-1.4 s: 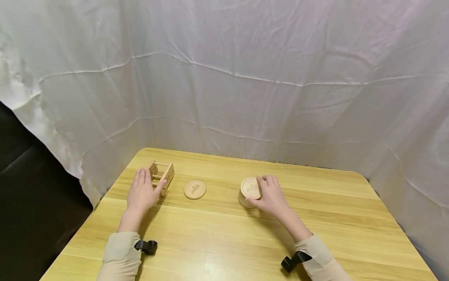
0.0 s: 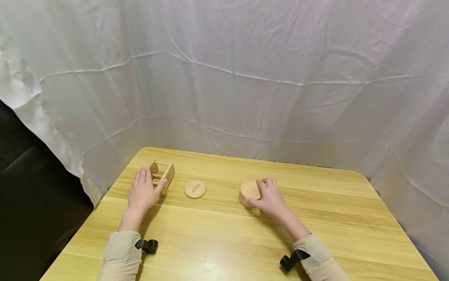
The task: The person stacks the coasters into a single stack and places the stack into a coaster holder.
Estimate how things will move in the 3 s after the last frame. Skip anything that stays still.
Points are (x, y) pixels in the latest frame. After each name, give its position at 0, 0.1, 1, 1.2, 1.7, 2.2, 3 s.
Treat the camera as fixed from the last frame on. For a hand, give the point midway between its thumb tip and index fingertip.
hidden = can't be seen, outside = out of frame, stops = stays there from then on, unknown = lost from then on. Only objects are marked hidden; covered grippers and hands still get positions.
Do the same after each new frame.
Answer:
right hand: (253, 190) (253, 190) (252, 187) (252, 186) (243, 186) (227, 189) (208, 194)

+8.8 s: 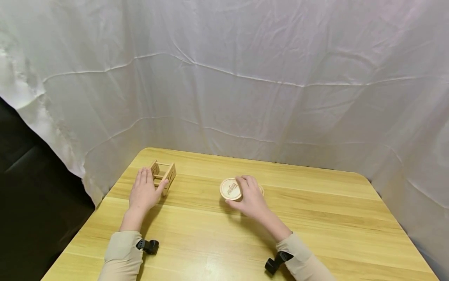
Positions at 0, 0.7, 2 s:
round wooden coaster: (231, 189) (246, 189) (253, 189)
right hand: (232, 189) (247, 189) (256, 190)

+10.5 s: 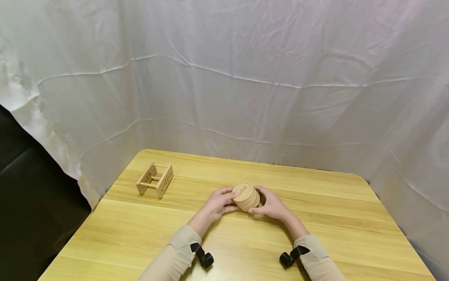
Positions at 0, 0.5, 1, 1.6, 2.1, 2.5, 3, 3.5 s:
stack of wooden coasters: (246, 196) (247, 195) (247, 191) (249, 187) (248, 186) (245, 186) (240, 186) (227, 183)
left hand: (239, 191) (239, 191) (240, 186) (240, 180) (239, 178) (239, 179) (233, 181) (220, 179)
right hand: (250, 198) (252, 197) (254, 191) (256, 187) (254, 186) (252, 186) (246, 186) (234, 184)

